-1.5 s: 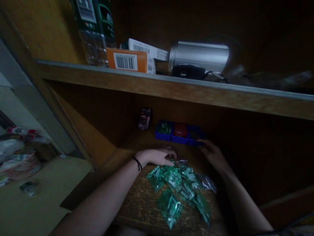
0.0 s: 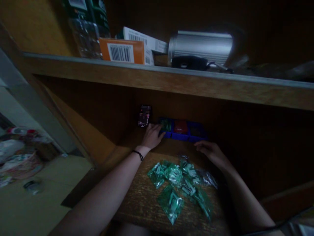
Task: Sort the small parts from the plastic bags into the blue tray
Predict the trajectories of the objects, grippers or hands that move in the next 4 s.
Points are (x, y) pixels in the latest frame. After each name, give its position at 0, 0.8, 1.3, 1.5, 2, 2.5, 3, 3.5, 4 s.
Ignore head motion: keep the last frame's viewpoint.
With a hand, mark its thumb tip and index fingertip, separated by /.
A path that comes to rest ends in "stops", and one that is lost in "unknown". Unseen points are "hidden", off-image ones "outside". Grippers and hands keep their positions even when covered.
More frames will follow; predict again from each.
green parts bag: (174, 173) (174, 173) (175, 166) (174, 160) (168, 154) (162, 129) (161, 127) (162, 126) (165, 125)
clear bag of metal parts: (184, 159) (183, 158) (193, 143) (198, 132) (195, 131) (195, 131) hidden hidden hidden
left hand: (165, 132)/(164, 126) (176, 169)/(178, 164) (174, 167)/(172, 162) (175, 160)/(170, 156) (169, 150)/(170, 145) (161, 127)/(159, 130) (156, 125)/(156, 120) (160, 128)/(162, 122) (158, 123)/(161, 124)
right hand: (198, 147)/(194, 147) (184, 153)/(184, 156) (199, 145)/(196, 147) (205, 139)/(202, 134) (191, 152)/(187, 148) (188, 158)/(187, 158) (188, 160)/(184, 152) (189, 157)/(189, 158) (190, 151)/(189, 150)

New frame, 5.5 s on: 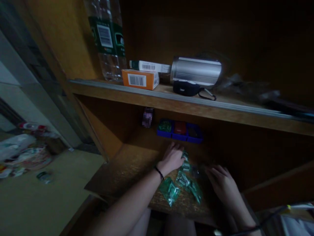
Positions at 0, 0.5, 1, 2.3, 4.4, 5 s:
green parts bag: (185, 159) (183, 155) (181, 151) (165, 126) stops
green parts bag: hidden hidden hidden (175, 157) (171, 155) (165, 137)
left hand: (186, 158)/(184, 152) (185, 156)/(189, 150) (183, 153)/(186, 147) (159, 126)/(161, 126) (171, 152)/(175, 149) (164, 140)/(165, 138)
right hand: (208, 173)/(204, 173) (203, 145)/(204, 138) (210, 176)/(207, 175) (214, 181)/(212, 175) (216, 176)/(215, 171) (204, 160)/(202, 153)

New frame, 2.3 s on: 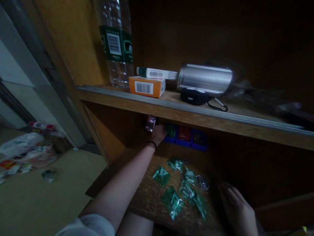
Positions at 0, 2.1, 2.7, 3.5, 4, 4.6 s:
green parts bag: (178, 164) (174, 161) (168, 142) (172, 131) (175, 132) (169, 130)
left hand: (163, 130)/(164, 130) (174, 158)/(179, 156) (167, 145)/(168, 143) (171, 128)/(172, 124) (171, 135)/(176, 128) (170, 176)/(174, 163)
right hand: (220, 193)/(217, 186) (223, 188)/(221, 182) (209, 169)/(207, 161) (207, 196)/(205, 183) (205, 188)/(202, 182) (212, 190)/(204, 178)

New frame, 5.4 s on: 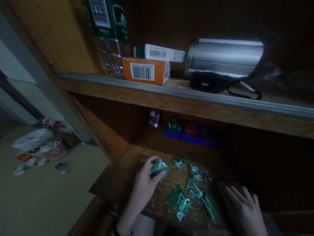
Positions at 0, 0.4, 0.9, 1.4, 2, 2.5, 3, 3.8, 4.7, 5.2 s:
green bag of white parts: (159, 168) (161, 157) (175, 126) (174, 125) (173, 125) (173, 125) (173, 125) (173, 125) hidden hidden
green bag of white parts: (178, 162) (178, 162) (178, 162) (178, 162) (178, 162) (177, 162) (178, 162) (177, 159) (174, 131) (178, 128)
clear bag of metal parts: hidden (227, 181) (229, 180) (217, 152) (206, 133) hidden hidden hidden hidden hidden
left hand: (163, 171)/(158, 158) (160, 153)/(162, 152) (174, 121)/(173, 119) unknown
right hand: (224, 195)/(216, 184) (235, 200)/(233, 191) (238, 199)/(237, 191) (227, 156)/(222, 155) (222, 159)/(220, 154) (234, 182)/(226, 175) (236, 184)/(231, 177) (236, 165)/(233, 162) (238, 190)/(234, 179) (238, 195)/(232, 183)

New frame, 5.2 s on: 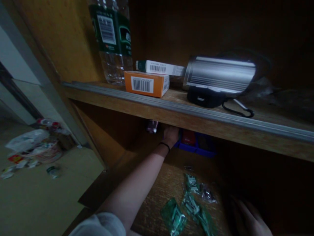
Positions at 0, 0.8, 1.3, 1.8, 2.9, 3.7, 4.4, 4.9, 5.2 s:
large green parts bag: (174, 216) (174, 216) (174, 216) (174, 216) (174, 216) (172, 197) (171, 184) (169, 179) (169, 179)
green bag of white parts: (191, 203) (191, 203) (191, 203) (191, 203) (191, 203) (197, 211) (183, 184) (176, 170) (176, 170)
narrow green parts bag: (207, 222) (207, 222) (207, 222) (207, 222) (207, 222) (207, 228) (189, 179) (189, 174) (189, 174)
clear bag of metal parts: hidden (232, 204) (213, 150) (204, 144) (204, 144) hidden hidden hidden hidden
left hand: (179, 133)/(181, 128) (179, 152)/(184, 151) (187, 171)/(198, 171) (188, 171)/(193, 169) (189, 179)/(193, 176) outside/(216, 221) (183, 167)/(185, 158) (149, 129)/(150, 125) (153, 130)/(151, 125)
right hand: (237, 212)/(230, 198) (232, 208)/(226, 201) (214, 148)/(213, 150) (219, 172)/(214, 167) (225, 179)/(221, 171) (213, 185)/(213, 173) (200, 174)/(197, 165) (215, 169)/(211, 165) (215, 168)/(212, 163)

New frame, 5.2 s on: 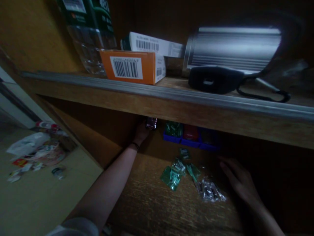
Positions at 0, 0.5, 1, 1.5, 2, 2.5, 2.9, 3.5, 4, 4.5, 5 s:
green bag of white parts: (179, 167) (179, 167) (179, 167) (180, 170) (177, 156) (168, 128) (179, 130) (173, 128) (173, 128) hidden hidden
small green parts bag: (184, 154) (184, 154) (184, 154) (184, 154) (184, 154) (184, 154) (184, 154) (184, 160) (182, 154) (168, 128) (174, 127)
clear bag of metal parts: hidden hidden hidden hidden hidden (207, 170) (207, 170) (213, 160) (213, 141) (209, 137) (209, 137)
left hand: (152, 127)/(150, 122) (149, 126)/(150, 122) (180, 160)/(183, 156) (186, 169)/(188, 169) (183, 161)/(185, 151) (167, 126)/(168, 125) (178, 128)/(181, 124) (185, 166)/(190, 156) (185, 158)/(188, 156) (166, 127)/(166, 125) (174, 140)/(176, 135)
right hand: (222, 164)/(217, 159) (221, 167)/(216, 162) (208, 174)/(204, 167) (206, 172)/(202, 169) (208, 172)/(203, 168) (210, 172)/(204, 168) (206, 173)/(201, 168) (218, 160)/(216, 157) (219, 144)/(216, 139) (212, 164)/(206, 160) (195, 173)/(192, 169)

